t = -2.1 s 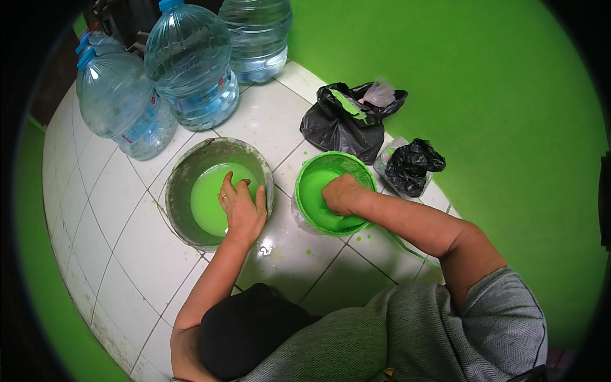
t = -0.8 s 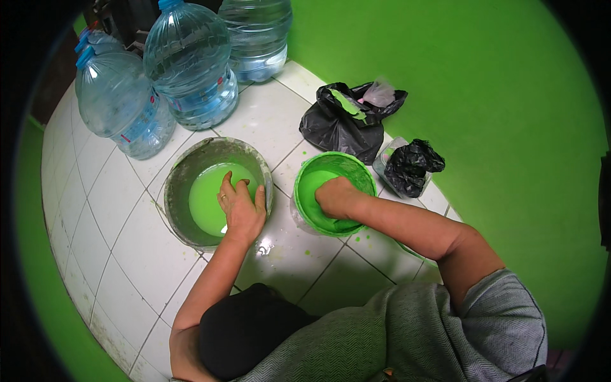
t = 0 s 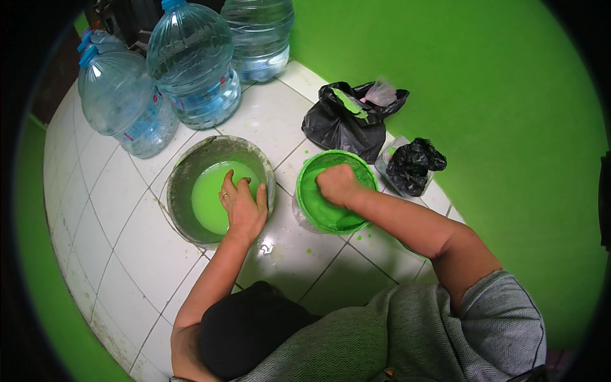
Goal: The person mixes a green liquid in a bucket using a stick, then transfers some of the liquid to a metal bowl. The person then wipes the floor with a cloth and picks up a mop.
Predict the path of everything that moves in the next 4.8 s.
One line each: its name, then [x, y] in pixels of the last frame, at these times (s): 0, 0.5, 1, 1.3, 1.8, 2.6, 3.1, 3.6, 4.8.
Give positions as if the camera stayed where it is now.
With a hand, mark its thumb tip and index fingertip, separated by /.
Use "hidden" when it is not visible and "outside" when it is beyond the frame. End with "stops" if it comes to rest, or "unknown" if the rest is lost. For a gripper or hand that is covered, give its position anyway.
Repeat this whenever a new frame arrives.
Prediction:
paintbrush coated in green paint: [320, 183] [321, 183] [322, 183] [323, 183] [326, 188] [331, 197] [347, 191] [345, 199] [345, 181]
right hand: [325, 190]/[326, 190] [332, 204]/[333, 204] [340, 199]/[342, 198] [326, 189]/[328, 189] [332, 202]/[332, 201] [335, 200]/[339, 195] [376, 199]/[378, 193] [372, 214]/[373, 206] [373, 190]/[362, 180]

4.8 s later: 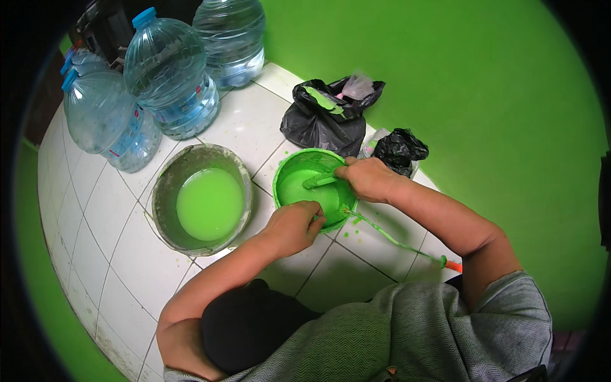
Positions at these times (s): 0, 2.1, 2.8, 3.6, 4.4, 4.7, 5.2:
paintbrush coated in green paint: [324, 179] [343, 189] [341, 188] [342, 199] [339, 198] [337, 198] [335, 193]
left hand: [322, 222]/[317, 218] [338, 266]/[351, 222] [342, 264]/[347, 216] [344, 266]/[347, 216] [342, 270]/[344, 217] [342, 269]/[343, 218] [312, 221]/[311, 194]
right hand: [353, 185]/[341, 176] [334, 179]/[339, 181] [342, 171]/[350, 170] [358, 185]/[356, 185] [344, 187]/[345, 183] [349, 181]/[350, 177] [346, 177]/[347, 172]

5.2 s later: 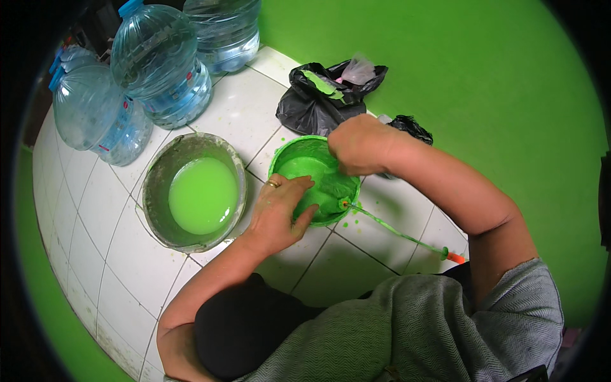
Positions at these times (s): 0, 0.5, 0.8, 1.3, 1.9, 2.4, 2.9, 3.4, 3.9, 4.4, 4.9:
paintbrush coated in green paint: [337, 182] [327, 181] [326, 185] [311, 177] [303, 193] [297, 169] [309, 172] [301, 177] [292, 182] [301, 172] [309, 162]
left hand: [312, 212]/[312, 183] [285, 191]/[289, 169] [282, 190]/[285, 169] [277, 190]/[278, 171] [276, 189]/[277, 169] [277, 189]/[276, 169] [274, 191]/[271, 171] stops
right hand: [349, 165]/[350, 160] [347, 170]/[342, 162] [333, 170]/[335, 168] [325, 189]/[323, 188] [320, 205]/[318, 203] [313, 170]/[310, 166] [316, 171]/[318, 169] [303, 198]/[304, 193] [308, 190]/[306, 183] [325, 174]/[326, 171] [314, 171]/[313, 166]

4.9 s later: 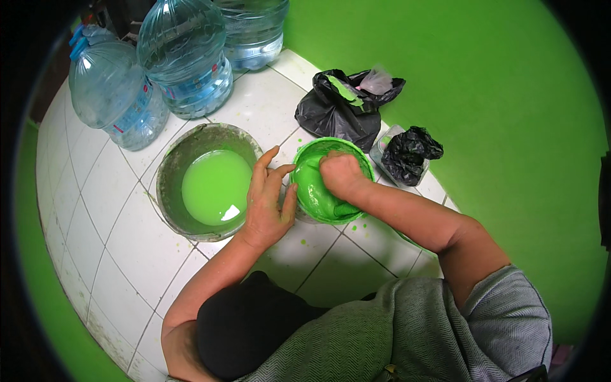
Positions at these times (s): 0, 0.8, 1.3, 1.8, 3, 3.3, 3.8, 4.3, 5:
paintbrush coated in green paint: [324, 164] [313, 167] [306, 169] [326, 178] hidden hidden [348, 174] [383, 166] [379, 170]
right hand: [328, 173]/[327, 169] [327, 201]/[327, 196] [324, 174]/[319, 167] [336, 186]/[334, 185] [336, 183]/[337, 181] [324, 195]/[326, 188] [385, 181]/[383, 171] [431, 187]/[431, 173] [422, 194]/[423, 180]

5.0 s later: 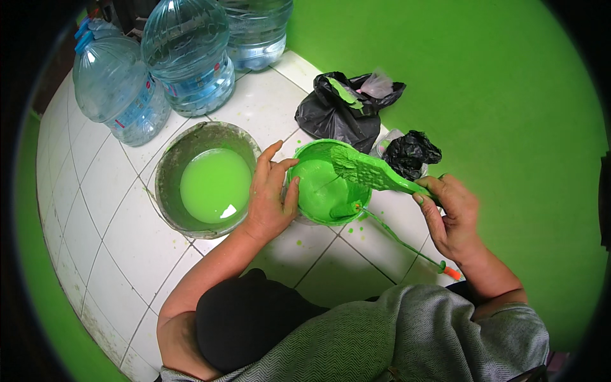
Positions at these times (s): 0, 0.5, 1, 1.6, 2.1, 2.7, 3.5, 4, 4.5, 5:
paintbrush coated in green paint: [376, 173] [347, 199] [336, 208] [345, 216] [343, 178] [342, 182] stops
left hand: [295, 181]/[295, 162] [294, 180]/[295, 161] [292, 181]/[293, 162] [292, 183]/[292, 163] [305, 195]/[302, 172] [300, 191]/[296, 169] [155, 171]/[129, 177] [170, 166]/[156, 160] [209, 171]/[217, 172] [228, 176]/[231, 180]
right hand: [419, 198]/[420, 183] [380, 212]/[378, 201] [363, 221]/[363, 210] [379, 228]/[365, 213] [369, 176]/[370, 170] [363, 172]/[362, 165] [341, 204]/[338, 188] [269, 187]/[271, 185] [221, 174]/[223, 176] [200, 179]/[206, 180]

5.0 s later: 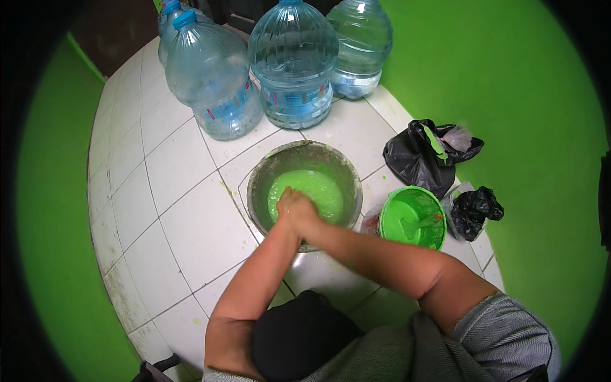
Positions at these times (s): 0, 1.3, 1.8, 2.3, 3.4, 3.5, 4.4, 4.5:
left hand: [309, 195]/[310, 199] [282, 187]/[300, 182] [286, 185]/[292, 192] [292, 167]/[299, 189] [302, 229]/[302, 229] [303, 228]/[303, 225] [313, 250]/[307, 230] [314, 251]/[310, 231]
right hand: [286, 193]/[289, 195] [287, 194]/[292, 188] [286, 200]/[281, 200] [302, 199]/[302, 200] [324, 237]/[319, 222] [321, 236]/[315, 219] [414, 279]/[408, 279] [421, 288]/[418, 287]

